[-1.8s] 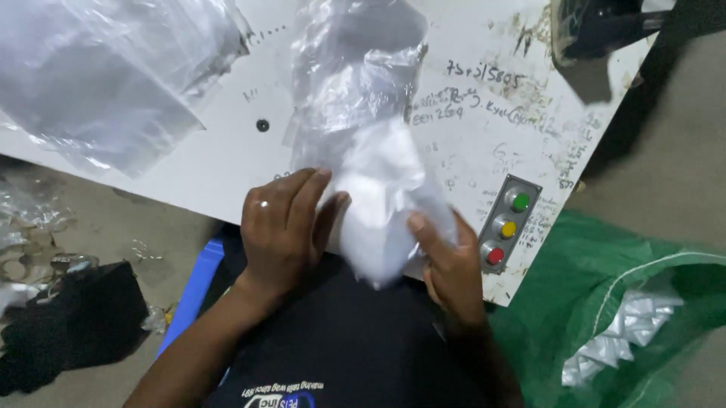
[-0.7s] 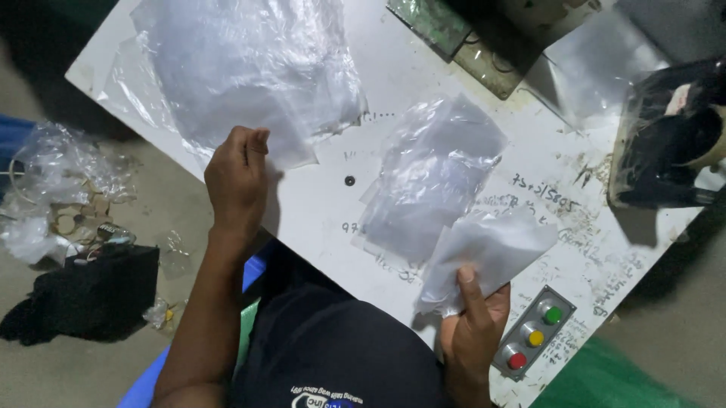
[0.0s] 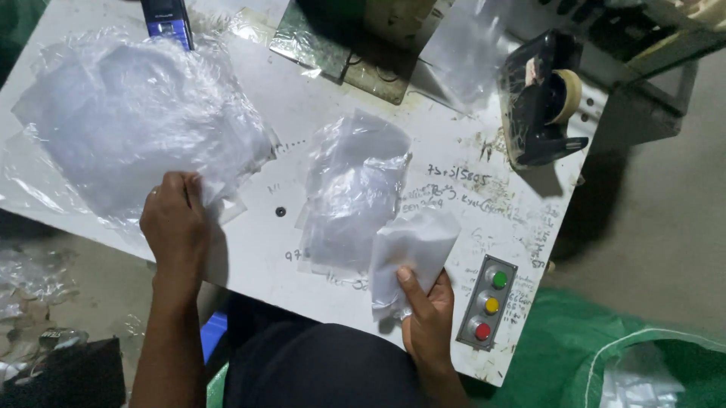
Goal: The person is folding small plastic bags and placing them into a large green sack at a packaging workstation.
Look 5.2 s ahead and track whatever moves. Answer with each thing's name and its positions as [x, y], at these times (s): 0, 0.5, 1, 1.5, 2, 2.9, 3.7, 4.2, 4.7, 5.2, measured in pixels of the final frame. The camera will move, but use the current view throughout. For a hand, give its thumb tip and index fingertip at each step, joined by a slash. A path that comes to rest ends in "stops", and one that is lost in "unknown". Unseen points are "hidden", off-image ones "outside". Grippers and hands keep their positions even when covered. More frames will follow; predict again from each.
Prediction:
bundle of small clear plastic bags: [408, 261] [415, 263] [395, 267] [395, 284] [413, 256] [428, 263] [394, 304] [423, 287] [419, 248] [418, 252]
single clear plastic wrapper bag: [210, 193] [233, 162] [359, 213] [382, 228] [407, 249] [428, 263] [394, 304] [423, 287] [419, 248] [418, 252]
left hand: [193, 176]/[195, 186] [226, 164]/[225, 168] [353, 226]/[361, 246] [405, 264]/[401, 259] [476, 317]/[463, 308] [424, 255]/[431, 234] [400, 276]/[389, 273] [419, 283]/[418, 280] [432, 269]/[428, 276] [445, 296]/[437, 291]
right hand: [403, 272]/[412, 250] [410, 273]/[420, 251] [392, 278]/[400, 257] [390, 295]/[387, 272] [413, 314]/[416, 309] [414, 300]/[434, 268] [415, 291]/[418, 291] [485, 253]/[498, 240] [595, 136]/[590, 154] [516, 261]/[502, 280]

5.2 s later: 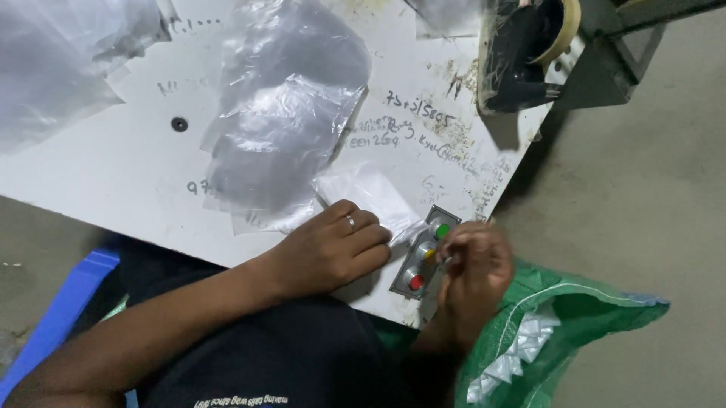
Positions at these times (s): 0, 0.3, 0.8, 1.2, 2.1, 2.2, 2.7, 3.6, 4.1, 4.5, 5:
bundle of small clear plastic bags: [369, 204] [401, 234] [412, 244] [541, 333] hidden hidden hidden hidden hidden hidden hidden
bundle of small clear plastic bags: [284, 113] [284, 113] [284, 113] [284, 113] [314, 296] [317, 325] [288, 304] [376, 216] [380, 226] [362, 233] [365, 223]
single clear plastic wrapper bag: [369, 204] [401, 234] [412, 244] [541, 333] hidden hidden hidden hidden hidden hidden hidden
single clear plastic wrapper bag: hidden hidden hidden hidden hidden hidden hidden hidden hidden [144, 109] [298, 192]
left hand: [395, 257]/[385, 251] [402, 252]/[398, 247] [307, 194]/[302, 190] [266, 103]/[195, 24] [290, 296]/[304, 281] [301, 321]/[303, 317] [288, 323]/[291, 261] [263, 344]/[354, 279] [56, 93]/[51, 112] [186, 148]/[163, 143] [312, 171]/[308, 187]
right hand: [473, 222]/[454, 240] [409, 242]/[417, 247] [424, 240]/[441, 239] [535, 336]/[554, 341] [366, 323]/[356, 272] [265, 294]/[264, 256] [323, 287]/[299, 276] [354, 235]/[359, 208] [365, 239]/[383, 205] [347, 247]/[359, 225] [339, 239]/[353, 220]

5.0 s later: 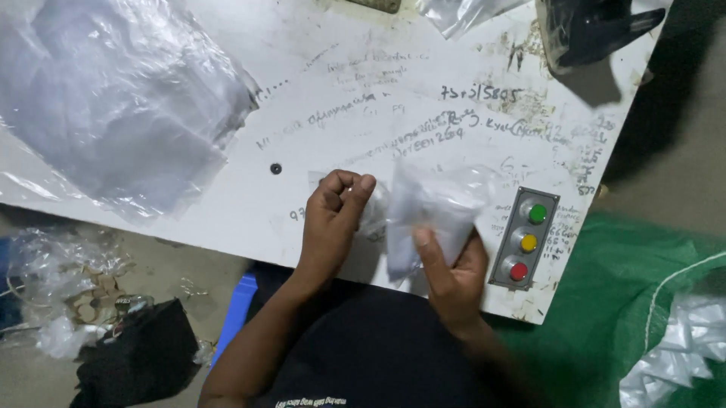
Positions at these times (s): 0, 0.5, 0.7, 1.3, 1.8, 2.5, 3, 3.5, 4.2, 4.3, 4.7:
bundle of small clear plastic bags: [433, 218] [396, 212] [382, 212] [408, 191] [407, 239] [396, 260] [372, 204] [387, 198] [412, 214] [404, 216] [409, 224]
single clear plastic wrapper bag: [361, 202] [370, 184] [377, 209] [408, 191] [408, 239] [398, 260] [375, 205] [389, 198] [414, 214] [405, 216] [411, 224]
left hand: [367, 181]/[370, 196] [392, 203]/[388, 198] [444, 264]/[438, 257] [401, 205]/[402, 183] [401, 227]/[402, 204] [391, 241]/[383, 232] [366, 230]/[363, 239] [395, 221]/[392, 231] [411, 209]/[398, 187] [405, 216]/[392, 188] [392, 221]/[379, 191]
right hand: [405, 238]/[416, 217] [405, 234]/[406, 200] [420, 241]/[409, 243] [420, 206]/[425, 190] [405, 246]/[424, 199] [425, 228]/[421, 216] outside [571, 124]/[557, 143] [422, 197]/[452, 168] [417, 198]/[443, 168] [408, 224]/[434, 187]

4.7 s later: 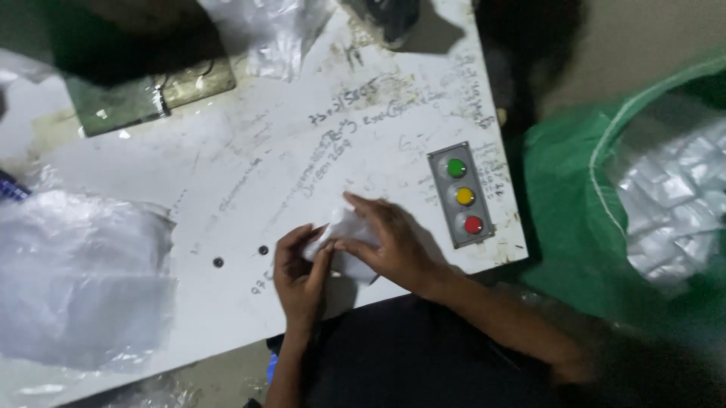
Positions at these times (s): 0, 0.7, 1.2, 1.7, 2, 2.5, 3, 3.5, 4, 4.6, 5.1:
bundle of small clear plastic bags: [272, 34] [272, 34] [272, 34] [272, 34] [272, 34] [272, 34] [272, 34] [272, 34] [272, 34] outside [277, 2]
left hand: [332, 249]/[307, 230] [304, 210]/[304, 192] [271, 154]/[246, 126] [268, 148]/[240, 120] [268, 148]/[242, 120] [268, 148]/[244, 121] [269, 149]/[244, 121] [268, 151]/[244, 127] [236, 142]/[232, 127] outside outside
right hand: [338, 247]/[342, 204] [566, 175]/[579, 151] [281, 173]/[274, 142] [273, 168]/[271, 140] [275, 171]/[274, 143] [277, 174]/[277, 145] [279, 176]/[278, 147] [277, 179]/[277, 149] [286, 171]/[280, 136] outside [300, 27]/outside

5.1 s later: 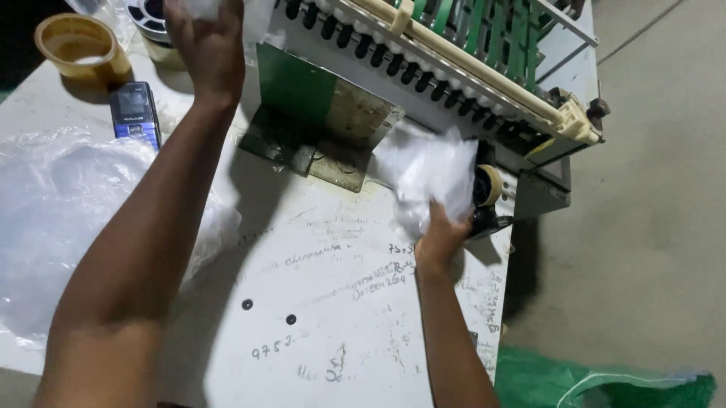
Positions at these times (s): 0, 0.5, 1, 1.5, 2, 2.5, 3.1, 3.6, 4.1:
bundle of small clear plastic bags: [429, 176] [460, 299] [421, 347] [408, 348] outside outside [365, 359] [367, 389] [384, 357]
bundle of small clear plastic bags: [221, 14] [335, 309] [321, 281] stops
left hand: [241, 2]/outside [358, 275]/[343, 246] [430, 355]/[413, 332] [375, 397]/[350, 378] outside outside [347, 371]/[356, 354] [203, 329]/[190, 342] [184, 292]/[179, 297]
right hand: [432, 196]/[469, 197] [481, 308]/[492, 288] [459, 326]/[456, 288] [489, 401]/[493, 338] outside outside [387, 407]/[371, 339] [365, 392]/[360, 359] [380, 365]/[386, 331]

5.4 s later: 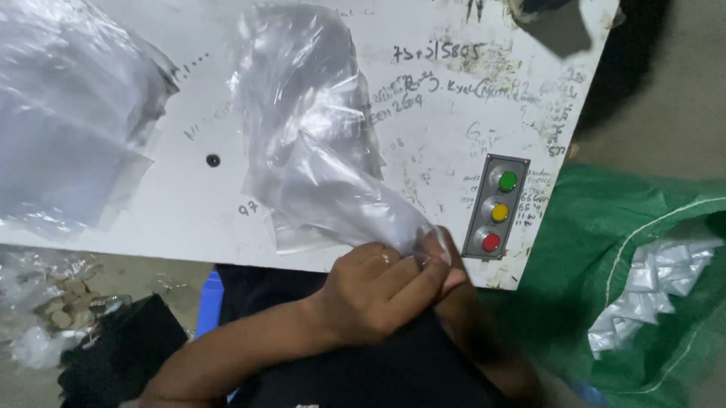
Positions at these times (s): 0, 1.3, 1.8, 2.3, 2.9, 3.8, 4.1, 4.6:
bundle of small clear plastic bags: [363, 210] [416, 207] [403, 236] [406, 235] [489, 202] [443, 180] [480, 214] [694, 278]
single clear plastic wrapper bag: [346, 198] [416, 207] [403, 236] [406, 235] [489, 202] [443, 180] [480, 214] [694, 278]
left hand: [435, 255]/[434, 253] [412, 191]/[413, 198] [400, 212]/[392, 210] [398, 204]/[392, 196] [455, 228]/[446, 228] [473, 218]/[463, 221] [480, 225]/[467, 222] [310, 196]/[302, 201]
right hand: [403, 251]/[397, 236] [415, 249]/[437, 211] [420, 224]/[421, 213] [418, 216]/[424, 206] [644, 2]/outside [503, 197]/[494, 222] [488, 209]/[497, 191] [682, 275]/[724, 282]

